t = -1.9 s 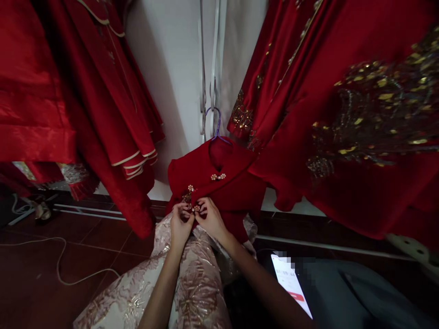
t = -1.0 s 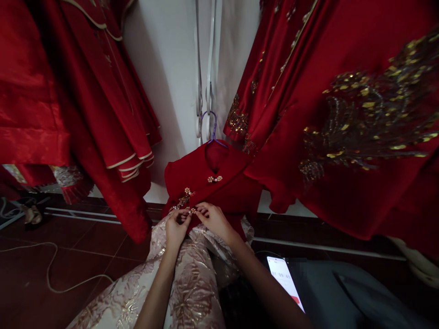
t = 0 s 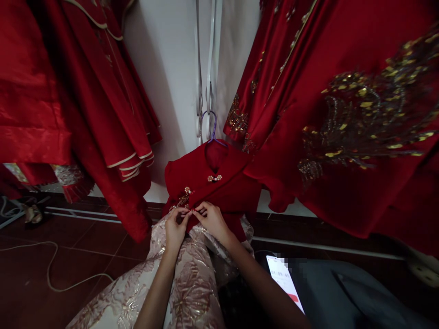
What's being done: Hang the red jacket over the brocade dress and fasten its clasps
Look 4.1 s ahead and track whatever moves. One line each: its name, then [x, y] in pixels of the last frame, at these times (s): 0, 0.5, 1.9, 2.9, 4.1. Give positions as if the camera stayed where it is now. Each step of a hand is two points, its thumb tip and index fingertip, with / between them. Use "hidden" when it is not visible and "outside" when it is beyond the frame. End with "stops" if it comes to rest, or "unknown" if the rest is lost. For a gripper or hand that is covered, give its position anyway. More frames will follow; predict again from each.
red jacket with floral clasps: [211, 185] [211, 183] [215, 188] [218, 191] [169, 203]
pale pink brocade dress: [188, 276] [188, 276] [188, 276] [188, 276] [194, 248]
purple wire hanger: [213, 139] [213, 139] [213, 139] [213, 139] [213, 151]
left hand: [192, 214]/[189, 211] [193, 214]/[190, 211] [207, 182]/[210, 184] [215, 177]/[216, 174] [176, 166]/[178, 158]
right hand: [195, 213]/[195, 212] [197, 214]/[197, 212] [217, 228]/[219, 226] [224, 162]/[221, 157] [260, 166]/[256, 166]

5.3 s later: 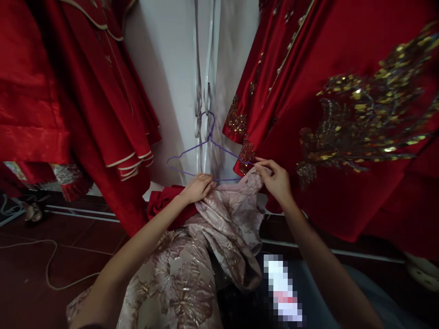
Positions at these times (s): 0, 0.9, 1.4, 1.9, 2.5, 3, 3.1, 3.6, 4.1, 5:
red jacket with floral clasps: [167, 201] [167, 201] [167, 201] [167, 201] [167, 201] [167, 201] [167, 201] [167, 201] [171, 196] [181, 186]
pale pink brocade dress: [195, 250] [198, 249] [192, 242] [197, 249] [195, 243] [194, 241] [194, 242] [193, 243] [194, 243] [196, 249]
left hand: [213, 185]/[214, 188] [221, 190]/[222, 193] [209, 188]/[211, 190] [209, 182]/[214, 183] [172, 181]/[172, 182] [173, 166]/[174, 167] [172, 170]/[172, 171] [169, 172]/[170, 172] unknown
right hand: [260, 167]/[257, 166] [270, 155]/[268, 153] [281, 155]/[279, 153] [255, 155]/[254, 154] [253, 151]/[254, 152] [253, 152]/[254, 153] [253, 152]/[254, 152] [253, 153]/[253, 153] [251, 155]/[252, 155] [245, 157]/[252, 166]

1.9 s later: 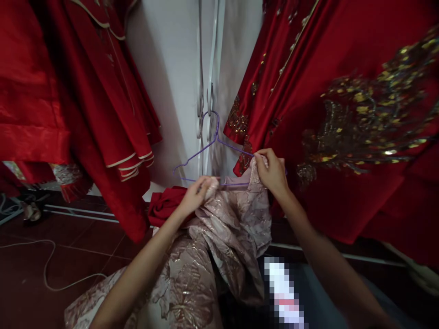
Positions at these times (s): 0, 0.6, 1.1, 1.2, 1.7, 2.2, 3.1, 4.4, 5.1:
red jacket with floral clasps: [166, 205] [166, 205] [166, 205] [166, 205] [166, 205] [171, 199] [182, 186] [172, 182] [199, 169]
pale pink brocade dress: [198, 250] [196, 244] [194, 242] [195, 243] [194, 245] [195, 245] [197, 251] [190, 249] [190, 249]
purple wire hanger: [217, 149] [217, 148] [216, 148] [216, 148] [215, 148] [214, 148] [211, 150] stops
left hand: [209, 183]/[215, 183] [172, 182]/[172, 182] [173, 166]/[174, 167] [172, 170]/[172, 171] [169, 172]/[170, 172] unknown
right hand: [256, 155]/[255, 155] [255, 152]/[255, 153] [254, 153]/[255, 154] [254, 153]/[255, 153] [254, 153]/[254, 154] [253, 156]/[253, 156] [246, 158]/[253, 167] [203, 182]/[199, 182] [270, 156]/[263, 150]

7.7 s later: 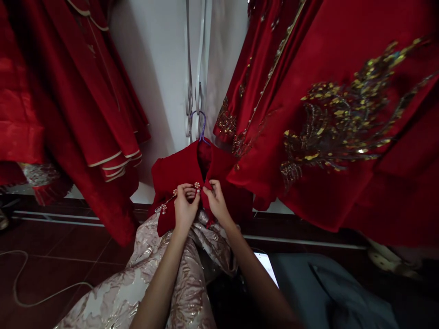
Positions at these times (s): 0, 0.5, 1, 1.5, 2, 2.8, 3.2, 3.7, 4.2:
left hand: [197, 193]/[192, 188] [197, 194]/[195, 191] [199, 195]/[201, 191] [201, 195]/[201, 191] [201, 196]/[202, 193] [198, 200]/[205, 190] [198, 201]/[204, 195] [206, 215]/[209, 202] [186, 200]/[185, 195]
right hand: [205, 188]/[208, 185] [205, 189]/[204, 185] [206, 190]/[203, 185] [205, 190]/[202, 184] [205, 192]/[202, 184] [200, 201]/[206, 189] [227, 203]/[230, 202] [245, 179]/[241, 179] [204, 205]/[203, 194]

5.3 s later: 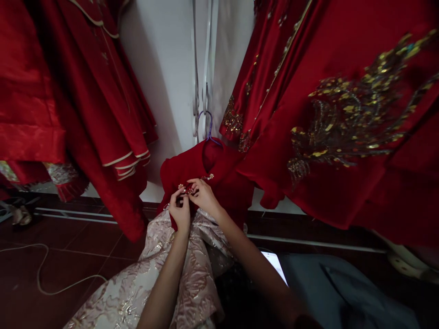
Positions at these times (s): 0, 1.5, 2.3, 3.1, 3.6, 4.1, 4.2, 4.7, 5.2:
left hand: [185, 195]/[184, 190] [184, 193]/[183, 191] [186, 199]/[182, 194] [177, 216]/[175, 209] [189, 208]/[189, 206] [192, 212]/[193, 206] [191, 212]/[191, 206] stops
right hand: [190, 195]/[187, 183] [188, 190]/[185, 183] [199, 202]/[198, 197] [211, 214]/[213, 209] [212, 217]/[212, 210] [213, 207]/[213, 202] [203, 205]/[203, 200] [189, 207]/[190, 204] [191, 205]/[190, 203]

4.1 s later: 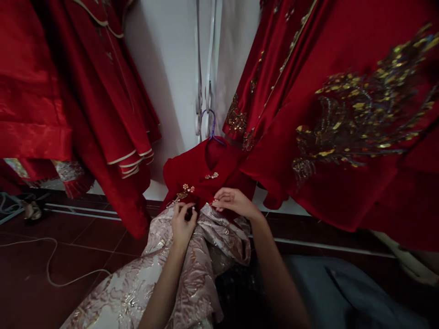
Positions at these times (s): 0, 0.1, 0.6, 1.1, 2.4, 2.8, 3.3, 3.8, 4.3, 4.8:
right hand: [214, 207]/[214, 201] [204, 204]/[205, 200] [191, 205]/[191, 203] [193, 204]/[192, 201] [197, 205]/[196, 202] [198, 205]/[195, 202] [197, 205]/[195, 202] [196, 207]/[195, 203] [197, 206]/[196, 203] [203, 209]/[199, 200]

